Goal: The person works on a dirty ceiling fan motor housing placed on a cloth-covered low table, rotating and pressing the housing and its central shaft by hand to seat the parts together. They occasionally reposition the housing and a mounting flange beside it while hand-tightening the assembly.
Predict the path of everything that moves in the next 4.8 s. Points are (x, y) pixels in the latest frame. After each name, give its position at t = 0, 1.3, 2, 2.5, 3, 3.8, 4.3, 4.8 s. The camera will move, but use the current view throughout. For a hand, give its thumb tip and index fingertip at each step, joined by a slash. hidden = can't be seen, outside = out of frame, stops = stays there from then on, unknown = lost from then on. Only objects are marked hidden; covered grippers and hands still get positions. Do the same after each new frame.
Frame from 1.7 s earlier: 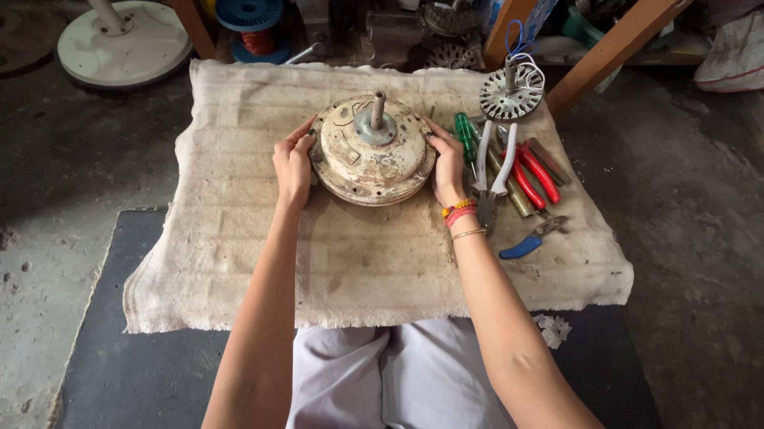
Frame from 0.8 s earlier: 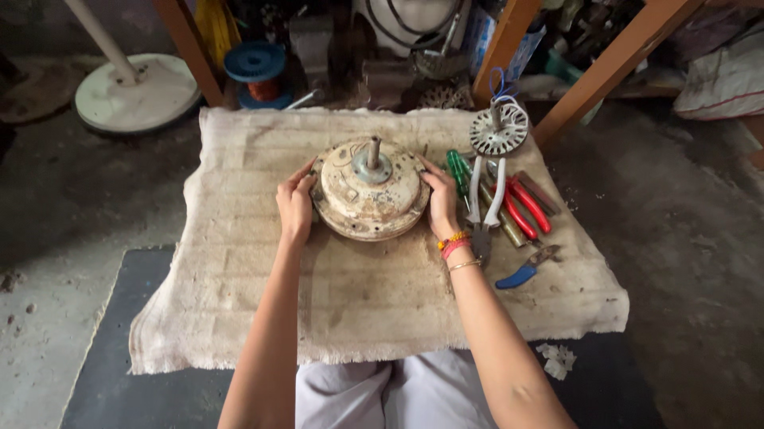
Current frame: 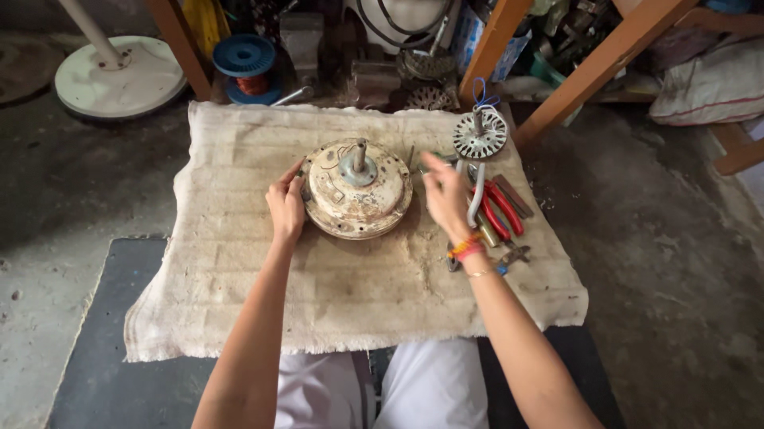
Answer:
folded brown sandpaper strip: (512, 195) (457, 173) (394, 172) (395, 177) (394, 190) (395, 191) (416, 179) (422, 184)
left hand: (298, 177)/(299, 161) (380, 159)/(379, 140) (384, 177)/(393, 155) (388, 174)/(386, 156) (366, 140)/(375, 156) (365, 147)/(372, 158) (328, 145)/(301, 91) (425, 336)/(428, 249)
right hand: (427, 171)/(422, 149) (448, 174)/(448, 162) (402, 187)/(401, 165) (404, 187)/(406, 179) (387, 202)/(382, 193) (390, 199)/(390, 202) (394, 193)/(389, 183) (396, 197)/(386, 195)

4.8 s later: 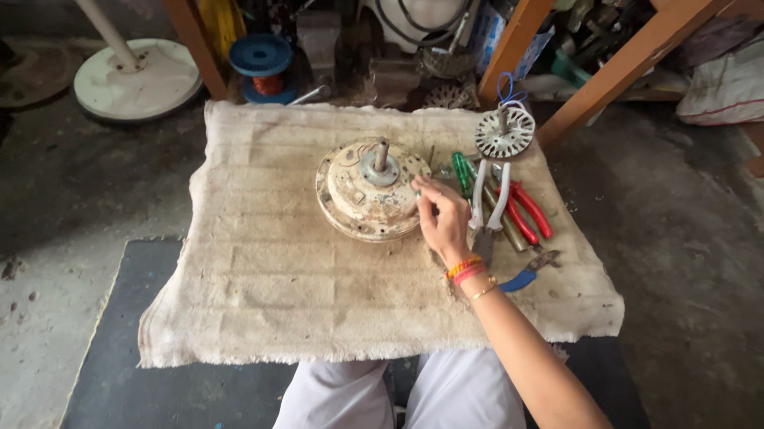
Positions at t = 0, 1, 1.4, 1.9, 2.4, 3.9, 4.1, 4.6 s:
folded brown sandpaper strip: (442, 185) (425, 185) (439, 180) (426, 181) (421, 189) (425, 179) (422, 191) (417, 189)
left hand: (452, 345)/(457, 252) (452, 313)/(435, 228) (378, 191)/(368, 147) (380, 183)/(372, 144) (382, 162)/(377, 149) (389, 160)/(380, 154) (387, 161)/(375, 158) (389, 161)/(380, 154)
right hand: (414, 199)/(403, 197) (409, 199)/(400, 189) (421, 194)/(416, 193) (407, 201)/(398, 195) (406, 206)/(394, 195) (414, 202)/(410, 201) (409, 207)/(403, 199) (403, 210)/(394, 204)

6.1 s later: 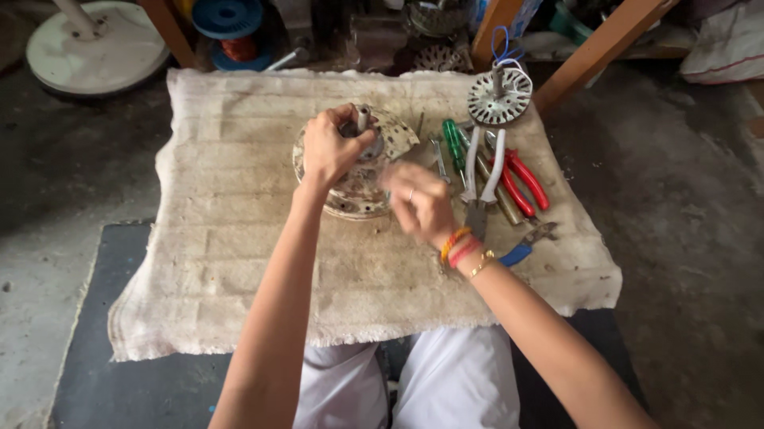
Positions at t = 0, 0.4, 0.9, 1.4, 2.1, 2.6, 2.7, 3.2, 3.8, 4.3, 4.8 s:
small round metal flange: (368, 144) (371, 145) (372, 144) (375, 144) (373, 144) (373, 145) (374, 145) (371, 145) (366, 139) (368, 120) (273, 152)
left hand: (371, 131)/(365, 125) (375, 131)/(365, 126) (376, 132)/(361, 129) (378, 133)/(364, 130) (376, 134)/(363, 130) (377, 133)/(364, 128) (376, 133)/(364, 127) (379, 141)/(364, 130) (368, 159)/(360, 118) (374, 138)/(362, 99) (288, 153)/(270, 137)
right hand: (399, 180)/(392, 177) (407, 173)/(401, 166) (404, 178)/(396, 169) (398, 184)/(390, 178) (407, 170)/(402, 163) (397, 180)/(389, 170) (404, 171)/(399, 163) (399, 161)/(394, 153) (403, 167)/(391, 154) stops

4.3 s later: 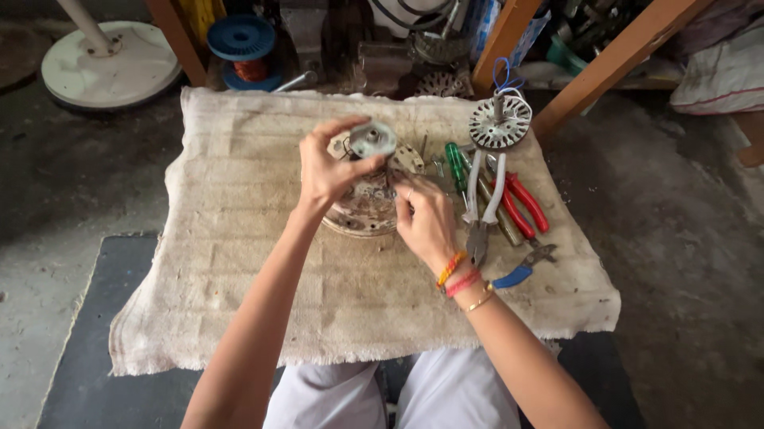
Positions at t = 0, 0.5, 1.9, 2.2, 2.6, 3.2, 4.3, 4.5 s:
small round metal flange: (372, 141) (277, 169) stops
folded brown sandpaper strip: (412, 176) (419, 171) (386, 156) (386, 159) (390, 158) (389, 154) (388, 151) (408, 174)
left hand: (378, 158)/(367, 120) (292, 170)/(275, 154) (321, 175)/(311, 149) stops
right hand: (404, 190)/(396, 178) (409, 190)/(395, 176) (388, 167)/(383, 167) (389, 168)/(382, 161) (390, 165)/(382, 156) (389, 165)/(381, 161) (385, 166)/(380, 163) (386, 177)/(375, 164)

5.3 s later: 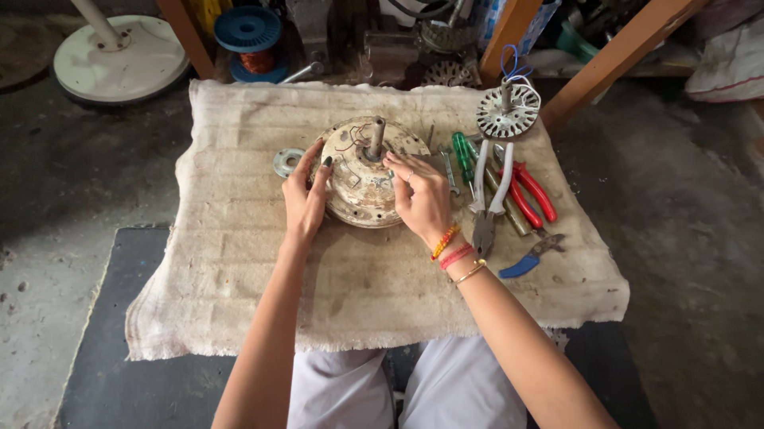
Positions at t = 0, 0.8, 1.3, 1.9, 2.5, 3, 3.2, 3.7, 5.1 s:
folded brown sandpaper strip: (417, 160) (415, 163) (413, 146) (424, 178) (421, 176) (387, 142) (389, 136) (392, 139) (378, 140)
left hand: (327, 167)/(319, 142) (326, 167)/(320, 144) (325, 167)/(319, 144) (326, 168)/(320, 146) (398, 177)/(364, 133) (362, 130)/(360, 130) (364, 133)/(361, 133) (377, 153)/(372, 128) (359, 155)/(356, 149)
right hand: (397, 163)/(386, 154) (395, 159)/(384, 151) (411, 168)/(401, 158) (401, 179)/(392, 169) (412, 174)/(414, 168) (378, 139)/(406, 136) (379, 142)/(402, 136) (386, 155)/(399, 126) (395, 153)/(397, 136)

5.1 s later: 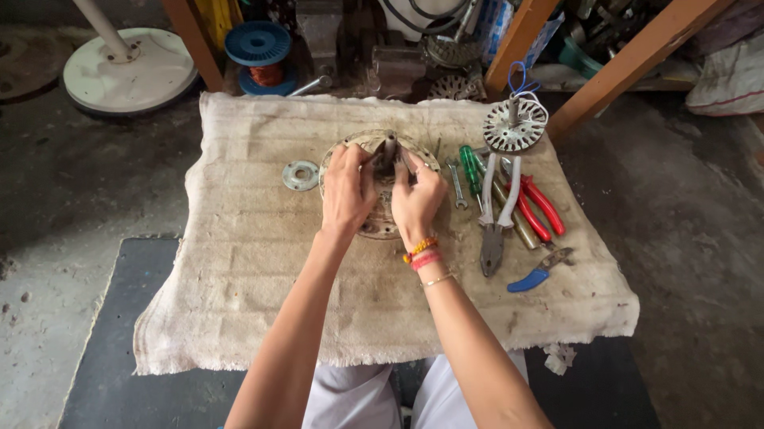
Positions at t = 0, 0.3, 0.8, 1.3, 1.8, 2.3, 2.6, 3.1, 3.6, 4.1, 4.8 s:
folded brown sandpaper strip: (384, 151) (385, 152) (386, 151) (384, 144) (383, 150) (389, 153) (400, 159) (370, 137) (376, 135) (398, 160) (380, 140)
left hand: (365, 166)/(363, 161) (367, 165)/(364, 162) (367, 158)/(367, 152) (367, 158)/(366, 153) (365, 159)/(364, 155) (369, 152)/(365, 139) (356, 148)/(331, 134) (360, 148)/(342, 140) (368, 147)/(344, 140) (370, 150)/(323, 153) (369, 150)/(325, 154)
right hand: (401, 165)/(403, 148) (402, 168)/(404, 153) (405, 165)/(404, 144) (406, 164)/(403, 142) (400, 164)/(396, 142) (388, 162)/(388, 134) (403, 175)/(395, 130) (386, 173)/(377, 133) (390, 175)/(382, 130) (394, 171)/(392, 132) (393, 170)/(383, 135)

